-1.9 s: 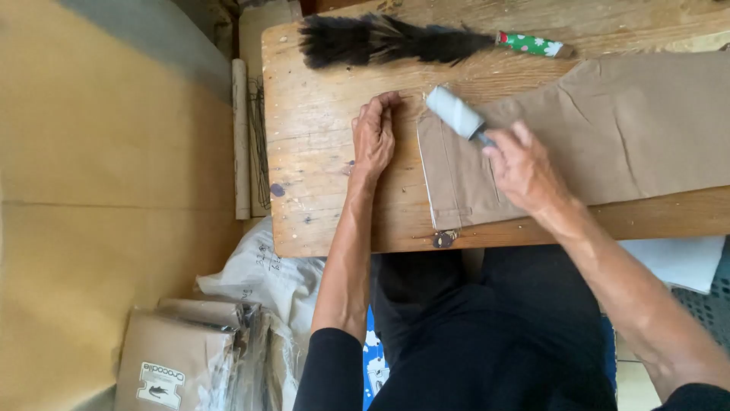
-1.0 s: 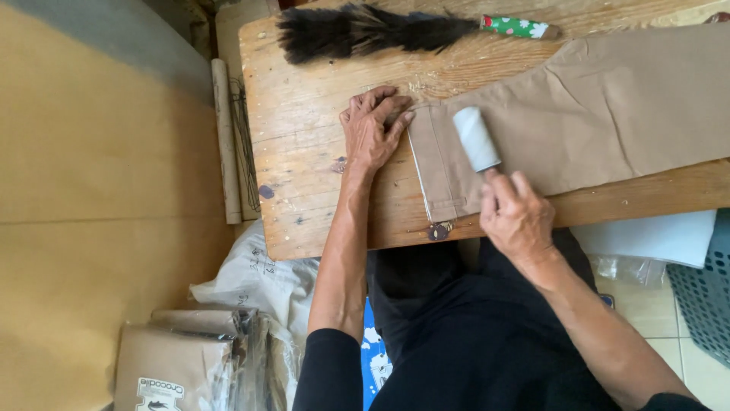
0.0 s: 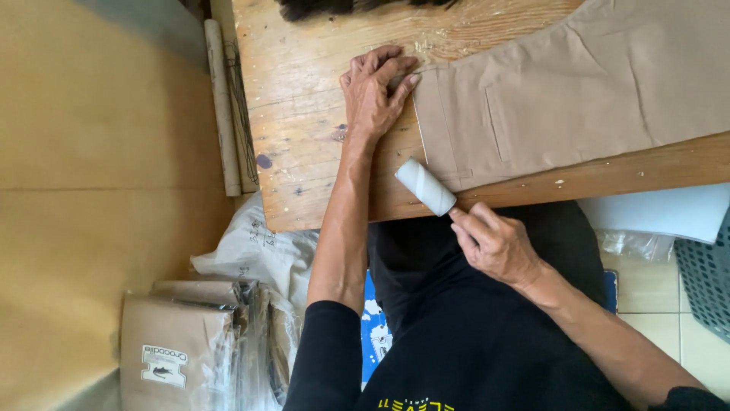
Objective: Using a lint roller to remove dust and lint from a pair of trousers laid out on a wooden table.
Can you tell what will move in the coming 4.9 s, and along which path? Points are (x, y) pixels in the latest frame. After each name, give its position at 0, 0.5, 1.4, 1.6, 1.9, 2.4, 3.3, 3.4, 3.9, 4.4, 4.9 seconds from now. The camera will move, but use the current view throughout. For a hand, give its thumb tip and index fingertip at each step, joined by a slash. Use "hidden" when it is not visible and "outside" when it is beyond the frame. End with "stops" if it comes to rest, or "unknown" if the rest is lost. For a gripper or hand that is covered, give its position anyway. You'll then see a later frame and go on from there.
white lint roller with grey handle: (429, 190) (483, 176) (613, 108) (469, 142) (623, 50) (534, 42) (613, 43) (652, 31) (653, 28) (482, 83) (504, 52)
tan trousers: (610, 82) (610, 82) (610, 82) (610, 82) (610, 82) (610, 82) (610, 82) (610, 82) outside (662, 89) (645, 83)
left hand: (418, 77)/(416, 63) (418, 78)/(417, 63) (445, 165)/(421, 120) (444, 165)/(422, 119) (440, 165)/(420, 119) (441, 168)/(419, 123) (454, 154)/(422, 124) (457, 149)/(428, 118) (461, 151)/(435, 135) (369, 180)/(340, 164) (404, 159)/(366, 112)
right hand: (457, 221)/(453, 213) (502, 215)/(501, 204) (601, 160)/(609, 145) (489, 186)/(482, 177) (617, 104)/(621, 93) (547, 98)/(545, 86) (611, 100)/(612, 91) (645, 87)/(650, 73) (637, 89)/(645, 74) (498, 133)/(485, 117) (501, 113)/(502, 101)

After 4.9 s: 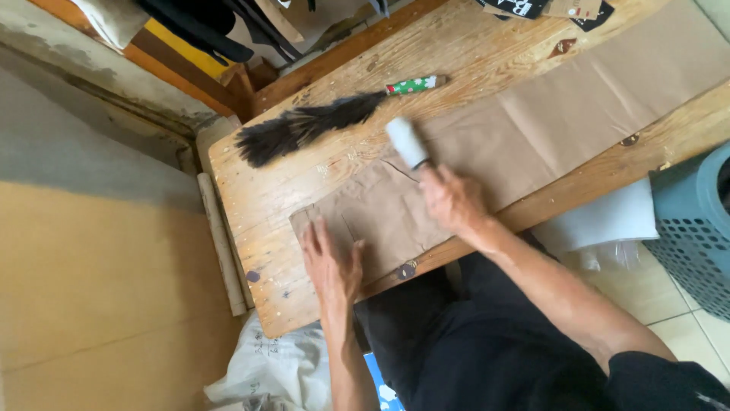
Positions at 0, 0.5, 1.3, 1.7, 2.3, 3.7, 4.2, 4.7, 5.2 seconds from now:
white lint roller with grey handle: (408, 145) (491, 112) (417, 178) (419, 168) (423, 136) (427, 225) (507, 183) (584, 163) (542, 158)
left hand: (360, 242)/(319, 214) (386, 231)/(360, 204) stops
right hand: (424, 186)/(422, 177) (500, 157)/(504, 147) (442, 215)/(437, 207) (440, 204)/(437, 196) (432, 180)/(433, 170) (449, 263)/(446, 258) (516, 228)/(521, 215) (580, 208)/(587, 196) (547, 204)/(553, 190)

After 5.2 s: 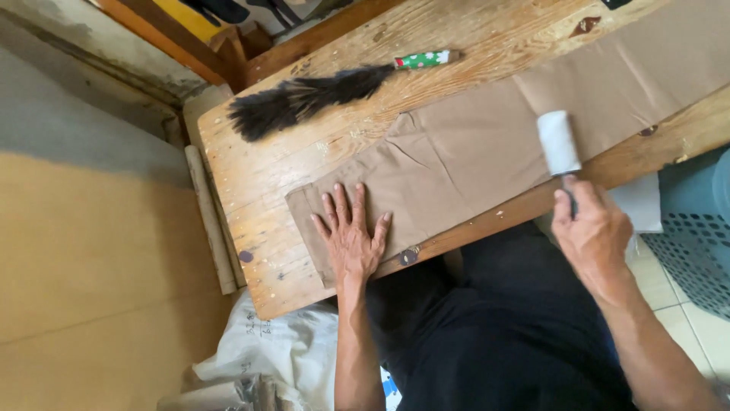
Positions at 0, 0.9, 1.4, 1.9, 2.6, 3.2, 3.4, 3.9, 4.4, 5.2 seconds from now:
white lint roller with grey handle: (560, 146) (397, 178) (426, 124) (561, 80) (427, 151) (481, 115) (420, 179) (417, 192) (507, 152) (431, 218)
tan trousers: (519, 131) (519, 131) (519, 131) (519, 131) (487, 148) (456, 165) stops
left hand: (389, 216)/(361, 185) (390, 217)/(362, 186) (389, 218)/(362, 187) (392, 210)/(361, 187) (416, 214)/(388, 173) (389, 209)/(360, 177) (372, 198)/(353, 175) stops
right hand: (561, 195)/(569, 181) (423, 214)/(414, 204) (440, 169)/(435, 156) (559, 127)/(566, 111) (446, 192)/(442, 178) (492, 163)/(491, 151) (450, 218)/(445, 212) (444, 231)/(435, 216) (513, 199)/(516, 186) (458, 252)/(453, 243)

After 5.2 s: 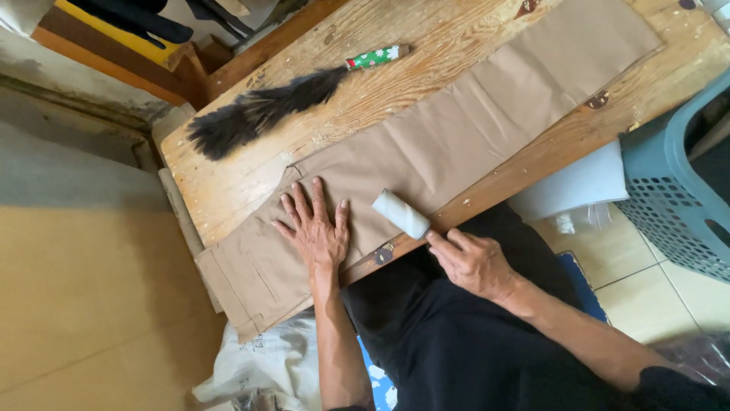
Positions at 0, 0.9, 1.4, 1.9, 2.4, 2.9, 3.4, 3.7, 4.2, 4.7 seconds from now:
white lint roller with grey handle: (403, 216) (531, 96) (455, 87) (488, 67) (406, 147) (413, 170) (432, 185) (585, 107) (529, 132) (469, 110)
tan trousers: (411, 162) (411, 162) (411, 162) (411, 162) (364, 206) stops
left hand: (345, 204)/(318, 180) (347, 205)/(318, 182) (348, 206)/(320, 183) (436, 176)/(401, 137) (380, 215)/(342, 176) (384, 185)/(371, 156) (391, 185)/(370, 156) (391, 188)/(371, 158) (393, 187)/(372, 156) (419, 181)/(382, 149)
right hand: (433, 247)/(427, 239) (520, 151)/(527, 136) (472, 131)/(470, 115) (498, 117)/(501, 97) (438, 185)/(430, 175) (443, 208)/(436, 196) (458, 223)/(455, 212) (582, 157)/(591, 141) (540, 185)/(543, 167) (496, 149)/(497, 146)

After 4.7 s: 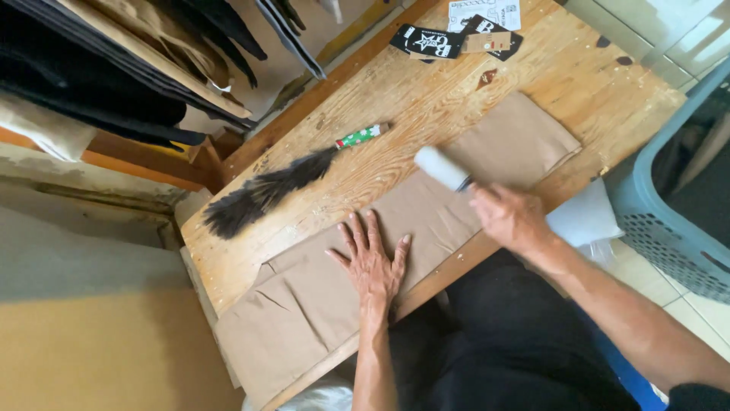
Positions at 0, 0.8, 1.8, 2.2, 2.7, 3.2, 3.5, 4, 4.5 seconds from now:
white lint roller with grey handle: (445, 170) (544, 110) (568, 140) (520, 133) (445, 155) (454, 207) (556, 139) (582, 139) (442, 113)
right hand: (475, 202)/(476, 199) (559, 151)/(561, 138) (569, 188)/(578, 176) (538, 176)/(539, 163) (475, 191)/(469, 178) (488, 239)/(491, 237) (565, 186)/(571, 173) (590, 186)/(597, 174) (487, 141)/(478, 131)

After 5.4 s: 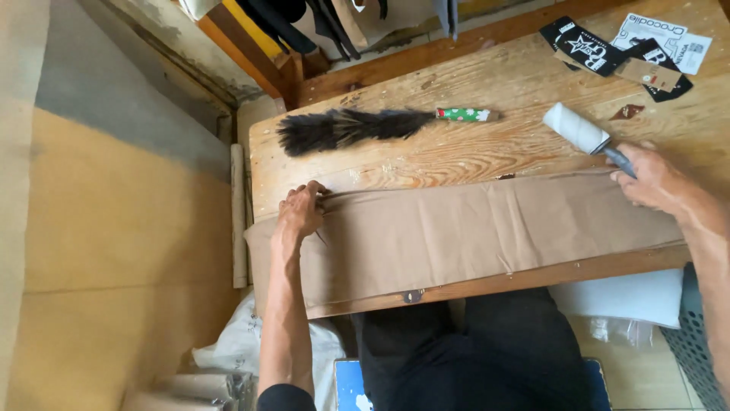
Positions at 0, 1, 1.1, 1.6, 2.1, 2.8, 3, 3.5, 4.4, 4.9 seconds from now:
white lint roller with grey handle: (582, 132) (635, 151) (636, 156) (492, 175) (641, 123) (502, 195) (628, 161) (572, 194) (507, 172) (657, 123)
tan trousers: (394, 240) (417, 210) (424, 207) stops
left hand: (305, 216)/(324, 192) (318, 278)/(322, 275) (333, 295)/(324, 275) (442, 228)/(426, 186) (446, 221)/(424, 182) (462, 215)/(439, 168) stops
right hand: (617, 173)/(609, 169) (662, 204)/(663, 192) (667, 217)/(670, 197) (514, 220)/(508, 202) (630, 175)/(640, 167) (525, 241)/(524, 238) (628, 206)/(628, 207) (583, 244)/(584, 236) (523, 217)/(526, 218) (645, 173)/(655, 174)

